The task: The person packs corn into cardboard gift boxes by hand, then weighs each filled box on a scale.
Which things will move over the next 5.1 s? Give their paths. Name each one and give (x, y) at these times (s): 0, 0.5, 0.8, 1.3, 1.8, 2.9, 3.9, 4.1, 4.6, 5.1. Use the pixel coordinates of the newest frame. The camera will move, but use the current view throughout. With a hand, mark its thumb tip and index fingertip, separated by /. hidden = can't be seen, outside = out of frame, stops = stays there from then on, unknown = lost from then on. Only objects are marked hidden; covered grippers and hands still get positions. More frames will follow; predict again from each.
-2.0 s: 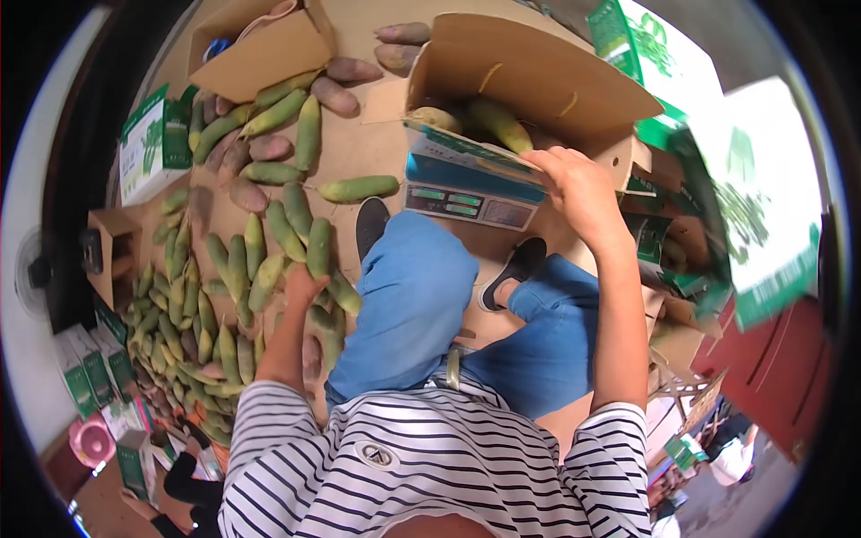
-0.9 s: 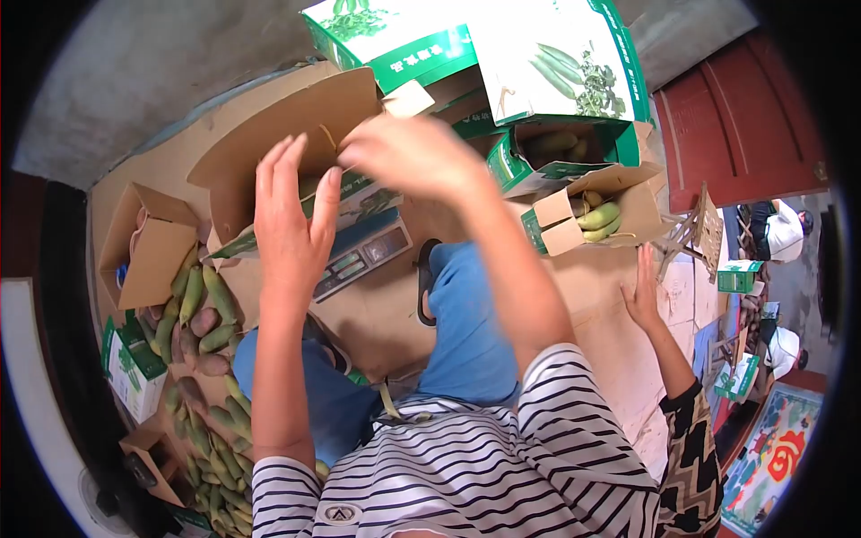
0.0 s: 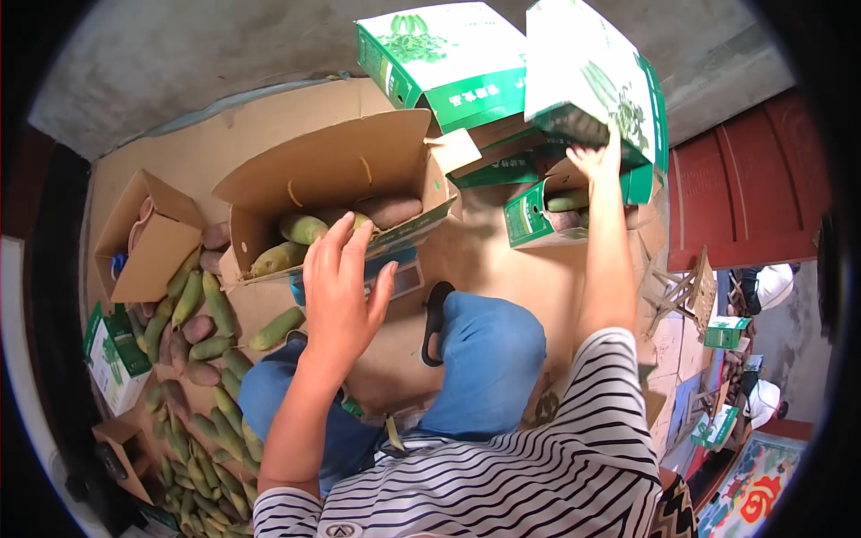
green and white cardboard gift box: (336, 204) (336, 204) (336, 204) (336, 204) (336, 204) (341, 227) (349, 222) (348, 222) (343, 218) (338, 219)
green and white cardboard gift box: (595, 91) (528, 115) stops
green and white cardboard gift box: (451, 70) (451, 70) (451, 70) (451, 70) (451, 70) (456, 79) (295, 83) (296, 97) (292, 96) (289, 94)
left hand: (384, 266)/(368, 223) (393, 265)/(379, 222) (394, 266)/(382, 224) (383, 272)/(368, 233) (348, 282)/(328, 239) (346, 270)/(357, 254) (357, 279)/(355, 272) (355, 278)/(351, 274) (352, 283)/(350, 268) (352, 279)/(350, 266)
right hand: (609, 120)/(599, 141) (585, 133)/(580, 135) (587, 152)/(578, 150) (391, 282)/(388, 254) (499, 190)/(494, 195) (513, 140)/(509, 146) (342, 49)/(344, 50) (334, 55)/(341, 57) (332, 65)/(338, 69) (340, 76)/(343, 77)

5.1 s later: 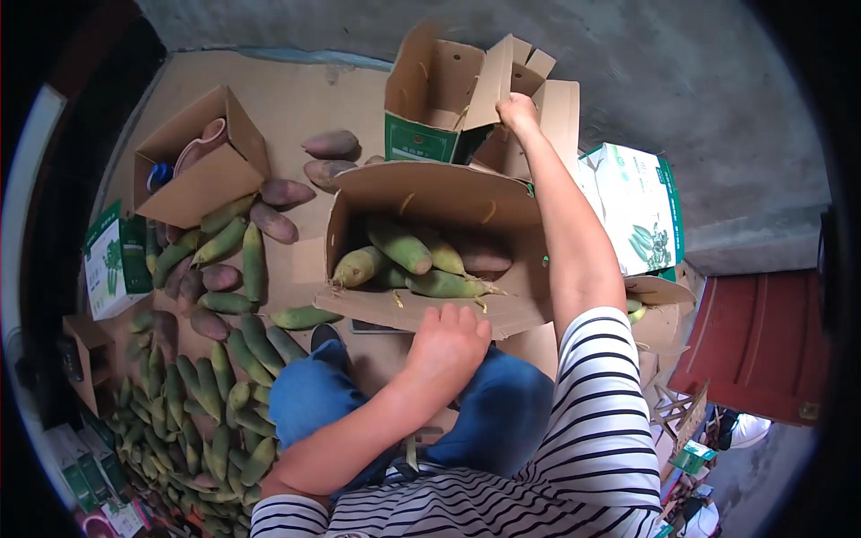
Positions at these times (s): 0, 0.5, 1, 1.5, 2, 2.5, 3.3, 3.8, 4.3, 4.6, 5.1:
green and white cardboard gift box: (444, 97) (473, 126) (473, 126) (473, 126) (473, 126) (473, 126) (473, 126) (473, 126) (473, 126) hidden hidden
green and white cardboard gift box: hidden hidden hidden outside outside (732, 503) (695, 363) (627, 164) stops
green and white cardboard gift box: (648, 307) (648, 307) (648, 307) (648, 307) (648, 307) (648, 307) (648, 307) (648, 307) (648, 307) (648, 307) (625, 316)
left hand: (466, 341)/(469, 328) (463, 337)/(470, 319) (434, 334)/(445, 308) (447, 337)/(467, 306) (493, 347)/(513, 317) (491, 350)/(509, 320) (473, 343)/(487, 313) (474, 345)/(483, 312) (461, 356)/(471, 339) (455, 356)/(463, 333) (456, 347)/(476, 316)
right hand: (495, 102)/(495, 104) (524, 101)/(522, 104) (618, 290)/(606, 279) (563, 384)/(559, 370) unknown

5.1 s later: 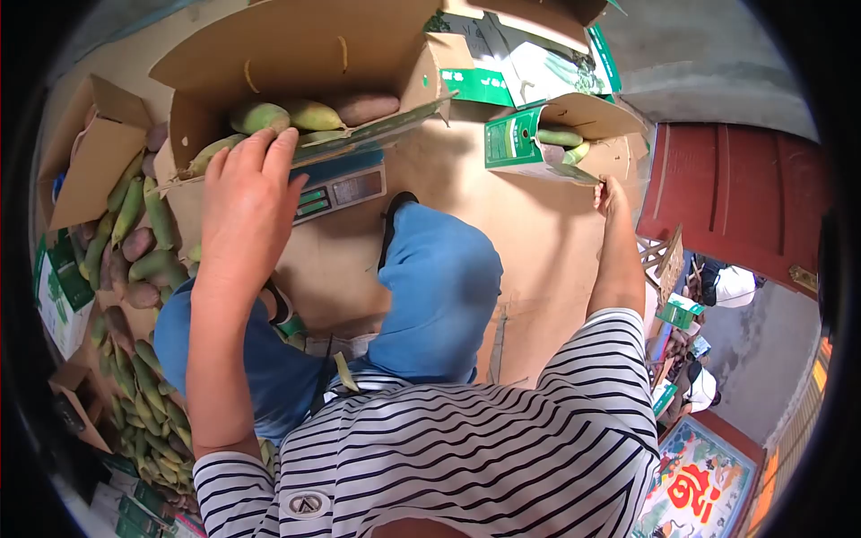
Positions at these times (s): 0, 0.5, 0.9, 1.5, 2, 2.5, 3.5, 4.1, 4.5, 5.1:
green and white cardboard gift box: (558, 140) (561, 229) (538, 352) (510, 368) stops
green radish: hidden hidden hidden hidden hidden hidden (253, 320) (153, 306) (201, 105) (291, 121)
left hand: (288, 176)/(293, 127) (319, 173)/(321, 131) (312, 190)/(319, 145) (292, 182)/(287, 133) (70, 283)/(48, 269) (240, 346)/(230, 337) (247, 307)/(237, 315) (150, 315)/(129, 318) (100, 187)/(74, 167) (280, 158)/(250, 118)
right hand: (599, 173)/(602, 183) (600, 276)/(597, 284) (560, 392)/(556, 401) (629, 342)/(631, 349) (239, 152)/(270, 122) (259, 181)/(286, 138) (284, 167)/(283, 142) (309, 163)/(303, 155) (302, 155)/(305, 154) (291, 119)/(319, 104)

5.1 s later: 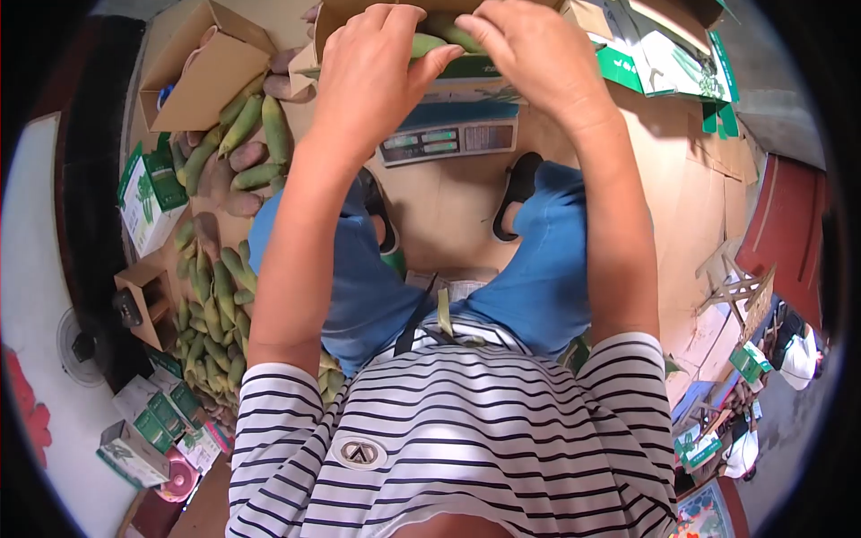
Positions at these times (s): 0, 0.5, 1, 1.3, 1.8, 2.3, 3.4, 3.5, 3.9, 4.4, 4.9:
green and white cardboard gift box: (451, 47) (486, 60) (525, 78) (654, 239) (647, 314) (650, 305) stops
green and white cardboard gift box: (679, 13) (679, 13) (679, 13) (679, 13) (679, 13) (679, 13) (671, 31) (667, 21) outside (379, 26) (398, 25)

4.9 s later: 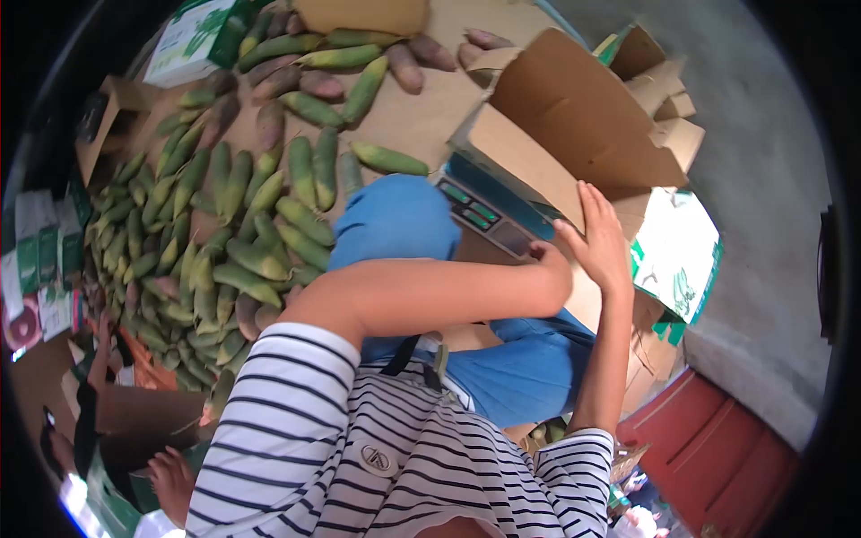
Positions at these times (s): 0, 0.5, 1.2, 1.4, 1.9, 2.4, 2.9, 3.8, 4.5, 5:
green and white cardboard gift box: (572, 141) (561, 157) stops
green radish: (257, 260) (257, 260) (257, 260) (253, 258) (285, 213) (538, 136) (530, 145) (521, 155) stops
purple radish: hidden hidden hidden hidden hidden hidden hidden (364, 129) (488, 117) (488, 117)
green and white cardboard gift box: hidden hidden hidden hidden hidden (602, 363) (602, 363) (602, 363) (602, 363) (568, 357)
left hand: (531, 301)/(539, 284) (577, 319)/(580, 311) (253, 258)/(241, 263) (280, 257)/(275, 275) (292, 229)/(297, 228) (570, 165)/(573, 133) (295, 262)/(290, 244) (454, 181)/(419, 113) (535, 199)/(538, 171) (530, 202)/(531, 176)
right hand: (561, 224)/(585, 184) (559, 197)/(563, 179) (558, 216)/(563, 186) (551, 213)/(559, 185) (557, 214)/(565, 200) (554, 212)/(563, 200) (554, 208)/(561, 192) (556, 207)/(562, 199) (563, 213)/(561, 204) (559, 410)/(555, 411)

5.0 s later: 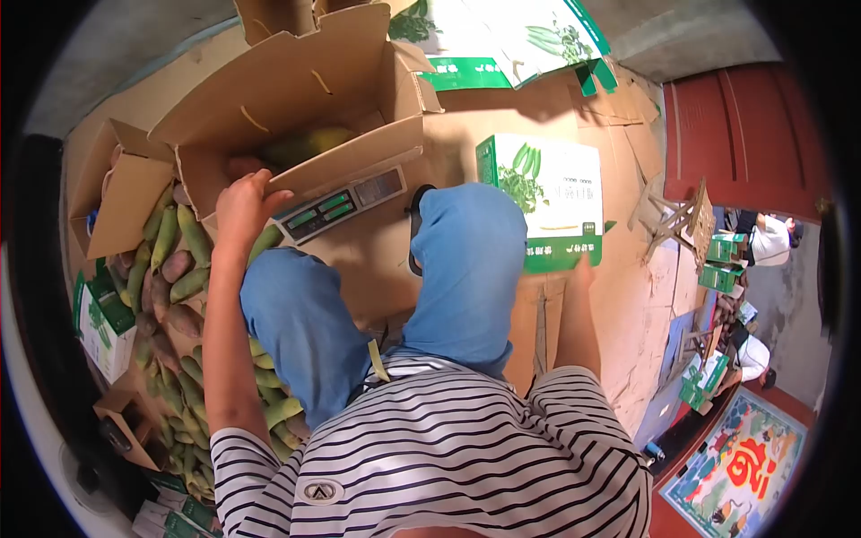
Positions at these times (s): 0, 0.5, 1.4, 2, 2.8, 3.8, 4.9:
green and white cardboard gift box: (545, 199) (565, 187) outside stops
purple radish: hidden hidden hidden hidden (277, 315) (239, 168) (239, 168)
left hand: (286, 195)/(265, 182) (283, 188)/(261, 181) (279, 188)/(259, 181) (270, 190)/(254, 172) (287, 311)/(253, 309) (200, 221)/(187, 214) (176, 354)/(184, 350)
right hand: (583, 250)/(583, 251) (607, 227)/(605, 226) (445, 39)/(426, 32) (317, 159)/(306, 138) (317, 156)/(313, 145) (322, 157)/(312, 145) (319, 151)/(317, 146)

